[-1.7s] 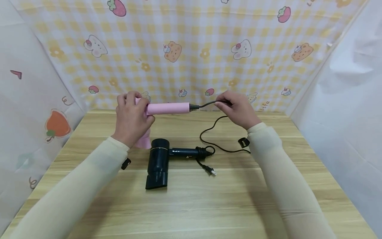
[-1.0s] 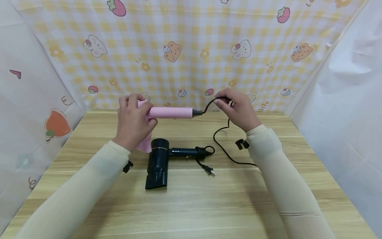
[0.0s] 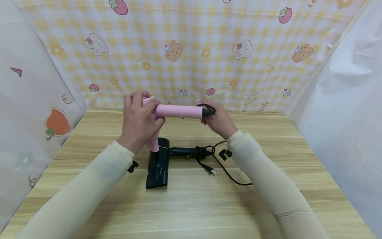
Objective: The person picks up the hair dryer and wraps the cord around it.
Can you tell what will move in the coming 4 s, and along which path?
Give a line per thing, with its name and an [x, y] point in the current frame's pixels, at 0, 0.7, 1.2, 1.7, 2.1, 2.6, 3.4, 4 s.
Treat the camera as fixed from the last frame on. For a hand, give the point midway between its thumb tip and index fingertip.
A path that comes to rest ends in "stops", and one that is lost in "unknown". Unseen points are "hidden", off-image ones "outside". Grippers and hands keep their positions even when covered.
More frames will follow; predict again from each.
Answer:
pink hair dryer with black cord: [167, 111] [163, 111] [161, 114] [164, 116] [166, 118] [169, 119] [168, 116] [167, 117]
right hand: [195, 109] [196, 129] [195, 125] [196, 117] [203, 108] [205, 109] [195, 128] [197, 130]

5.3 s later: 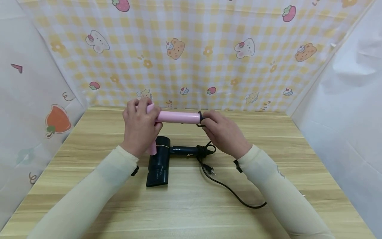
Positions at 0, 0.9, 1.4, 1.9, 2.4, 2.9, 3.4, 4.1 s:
right hand: [200, 127] [199, 126] [201, 124] [202, 115] [205, 111] [204, 112] [199, 124] [197, 140]

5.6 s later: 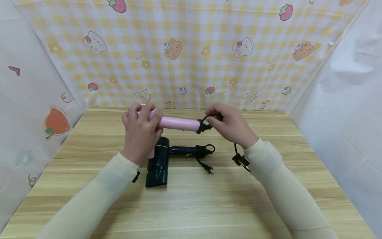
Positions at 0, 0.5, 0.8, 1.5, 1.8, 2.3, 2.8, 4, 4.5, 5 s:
right hand: [204, 118] [205, 114] [204, 117] [200, 129] [198, 137] [196, 145] [201, 135] [203, 120] [202, 134] [196, 143]

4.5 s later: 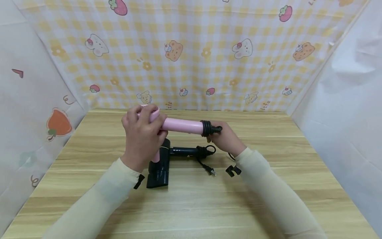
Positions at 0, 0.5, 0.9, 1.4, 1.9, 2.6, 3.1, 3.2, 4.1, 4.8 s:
right hand: [203, 135] [196, 144] [201, 144] [205, 132] [207, 120] [208, 117] [202, 128] [204, 134] [201, 144] [204, 124]

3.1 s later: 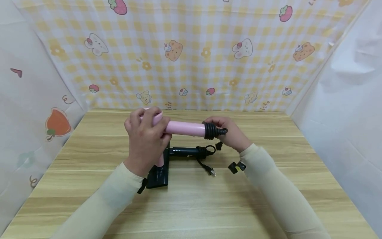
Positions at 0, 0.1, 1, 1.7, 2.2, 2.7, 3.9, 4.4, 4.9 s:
pink hair dryer with black cord: [173, 127] [172, 128] [169, 123] [172, 129] [175, 131] [176, 129] [176, 118] [191, 111] [193, 120]
left hand: [165, 124] [164, 124] [161, 121] [165, 125] [169, 127] [168, 126] [170, 117] [184, 112] [185, 119]
right hand: [202, 128] [204, 134] [201, 144] [204, 124] [208, 122] [206, 134] [199, 137] [207, 124] [207, 130]

